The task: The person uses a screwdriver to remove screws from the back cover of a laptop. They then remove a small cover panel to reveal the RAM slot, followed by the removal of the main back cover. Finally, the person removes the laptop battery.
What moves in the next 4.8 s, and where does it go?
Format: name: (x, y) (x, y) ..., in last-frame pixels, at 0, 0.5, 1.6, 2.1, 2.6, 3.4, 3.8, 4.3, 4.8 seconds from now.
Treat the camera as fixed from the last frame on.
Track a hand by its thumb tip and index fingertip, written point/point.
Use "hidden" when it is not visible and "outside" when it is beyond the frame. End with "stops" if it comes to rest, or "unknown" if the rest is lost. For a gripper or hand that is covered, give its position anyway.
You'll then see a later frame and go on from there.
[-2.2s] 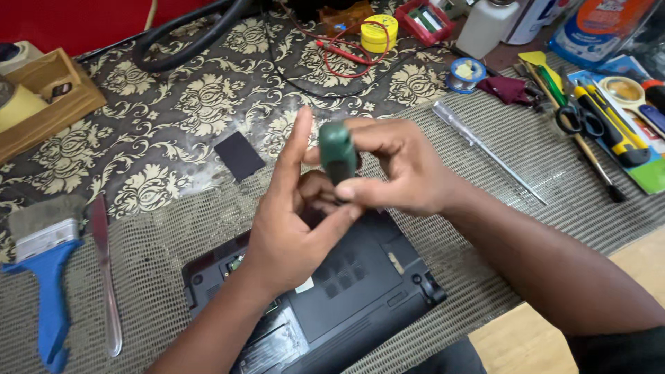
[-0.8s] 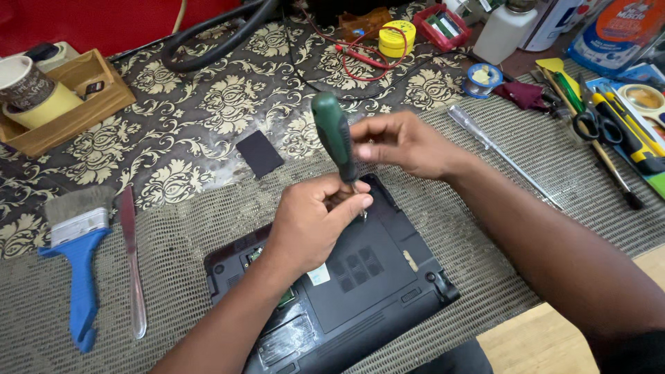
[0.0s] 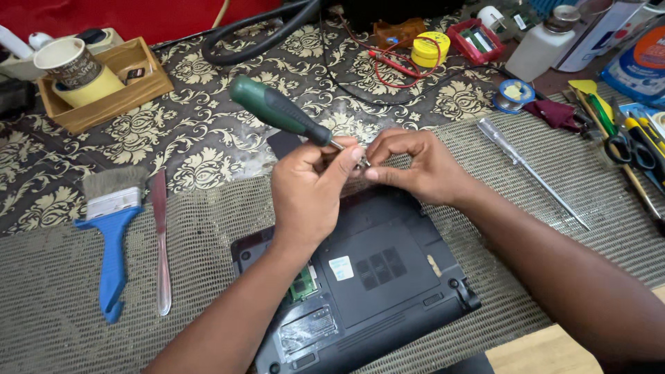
green-handled screwdriver: (296, 121) (255, 151) (230, 183) (230, 182) (229, 182) (235, 174) (243, 170) stops
black cover panel with white sticker: (378, 268) (378, 268) (378, 268) (371, 270) (373, 277) (501, 112) (475, 122) (438, 123) (433, 125)
left hand: (358, 148)/(355, 140) (250, 178)/(256, 175) (229, 203)/(228, 206) (231, 199)/(226, 202) (231, 197)/(227, 199) (237, 192)/(228, 197) (238, 197)/(230, 197) (239, 192)/(231, 199) (239, 186)/(230, 201)
right hand: (360, 179)/(366, 178) (342, 144)/(342, 140) (370, 229)/(359, 230) (372, 232)/(364, 234) (342, 224)/(370, 226) (502, 72)/(465, 96) (471, 70)/(456, 96) (455, 73)/(444, 99) (466, 71)/(469, 105)

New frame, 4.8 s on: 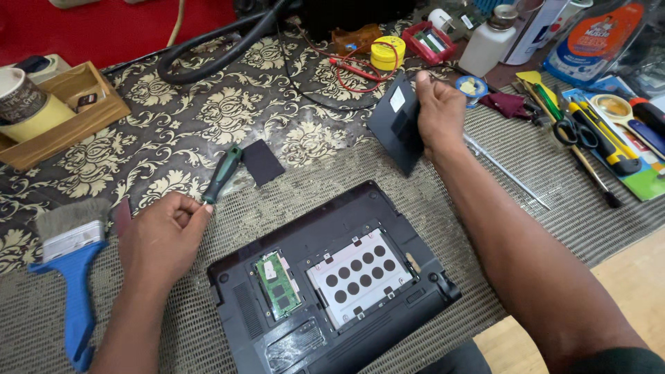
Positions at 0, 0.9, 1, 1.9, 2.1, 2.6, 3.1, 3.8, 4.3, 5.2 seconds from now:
green-handled screwdriver: (213, 190) (178, 194) (178, 194) (183, 179) stops
black laptop: (330, 283) (330, 283) (330, 283) (330, 283) (330, 283) (331, 284) (322, 279) (318, 269) (309, 231) (318, 231)
black cover panel with white sticker: (397, 125) (408, 117) (402, 118) (245, 164) stops
left hand: (209, 206)/(201, 222) (172, 211)/(172, 223) (174, 208)/(166, 221) (232, 199)/(190, 174) (212, 202)/(177, 169) (282, 239)/(248, 250) (240, 204)/(199, 243) (236, 209)/(209, 250) (146, 202)/(185, 194) (167, 205)/(213, 188)
right hand: (421, 71)/(428, 104) (440, 66)/(428, 91) (428, 68)/(411, 82) (417, 81)/(422, 60) (402, 90)/(412, 76) (353, 183)/(377, 188) (342, 146)/(351, 172) (341, 135)/(357, 154) (362, 102)/(384, 129) (422, 74)/(381, 116)

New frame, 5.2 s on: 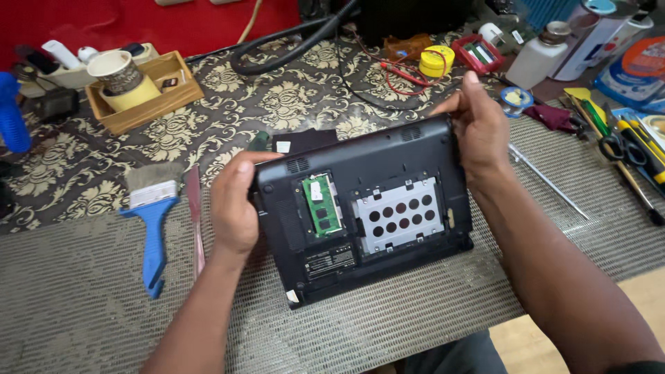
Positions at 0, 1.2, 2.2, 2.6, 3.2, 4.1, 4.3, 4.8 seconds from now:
black laptop: (362, 210) (361, 204) (356, 196) (358, 196) (359, 200) (361, 219) (356, 230) (356, 240)
left hand: (250, 164)/(283, 157) (241, 180)/(213, 132) (240, 164)/(250, 152) (247, 165)/(264, 152) (255, 170)/(267, 159) (266, 174)/(272, 169) (269, 183)/(273, 176) (272, 185)/(281, 181)
right hand: (475, 76)/(432, 112) (489, 59)/(433, 112) (419, 97)/(411, 126) (406, 112)/(403, 128) (397, 130)/(399, 137) (408, 145)/(403, 143) (409, 160)/(407, 152) (407, 172)/(409, 171)

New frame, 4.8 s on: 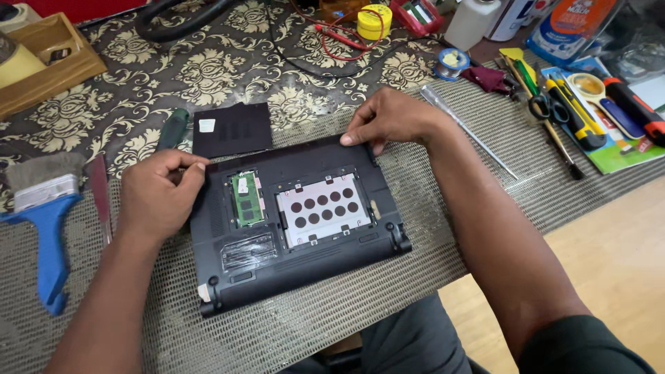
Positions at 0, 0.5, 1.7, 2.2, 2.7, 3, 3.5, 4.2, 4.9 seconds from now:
left hand: (195, 169)/(207, 164) (199, 209)/(204, 191) (249, 306)/(234, 283) (249, 306)/(244, 275) (258, 300)/(250, 278) (261, 302)/(252, 279) (294, 296)/(254, 276) (312, 290)/(248, 284) (316, 288)/(252, 291)
right hand: (344, 143)/(348, 143) (351, 138)/(355, 133) (387, 267)/(373, 234) (385, 271)/(376, 233) (385, 270)/(361, 235) (379, 269)/(365, 237) (364, 272)/(364, 238) (335, 275)/(361, 236) (353, 236)/(373, 243)

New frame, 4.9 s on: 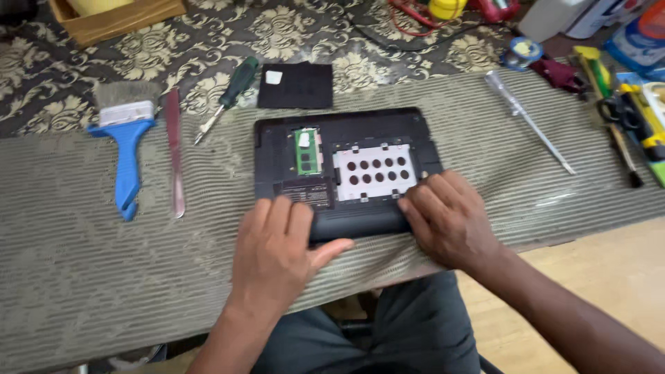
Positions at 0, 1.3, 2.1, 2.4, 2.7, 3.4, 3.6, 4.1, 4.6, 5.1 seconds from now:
left hand: (355, 244)/(299, 233) (403, 235)/(411, 204) (321, 245)/(300, 228) (280, 253)/(261, 223) (294, 257)/(284, 212) (292, 251)/(284, 223) (308, 247)/(287, 218) (348, 247)/(291, 220) (349, 248)/(290, 231) (336, 241)/(296, 231)
right hand: (400, 200)/(417, 210) (429, 236)/(443, 190) (418, 237)/(421, 193) (420, 245)/(409, 205) (419, 246)/(412, 206) (413, 238)/(412, 207) (397, 245)/(411, 204) (397, 204)/(405, 204) (399, 197)/(408, 203) (408, 199)/(409, 209)

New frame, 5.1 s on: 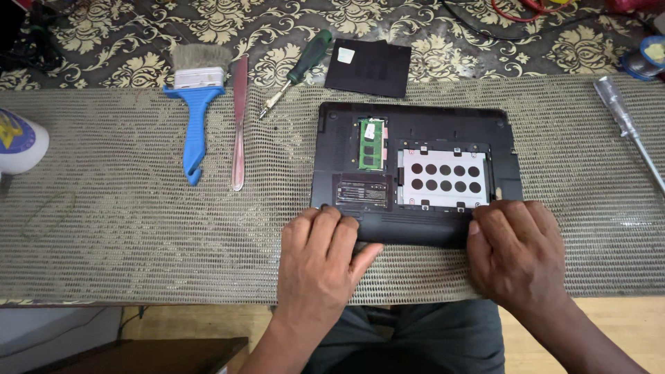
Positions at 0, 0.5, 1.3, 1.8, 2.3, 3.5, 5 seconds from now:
left hand: (389, 245)/(351, 228) (391, 244)/(351, 228) (449, 249)/(402, 230) (456, 253)/(403, 229) (470, 252)/(423, 228) (483, 256)/(436, 227) (488, 255)/(436, 232)
right hand: (477, 218)/(475, 227) (482, 230)/(479, 223) (436, 247)/(476, 222) (483, 232)/(479, 224) (468, 270)/(476, 220) (481, 259)/(475, 219) (486, 265)/(510, 188)

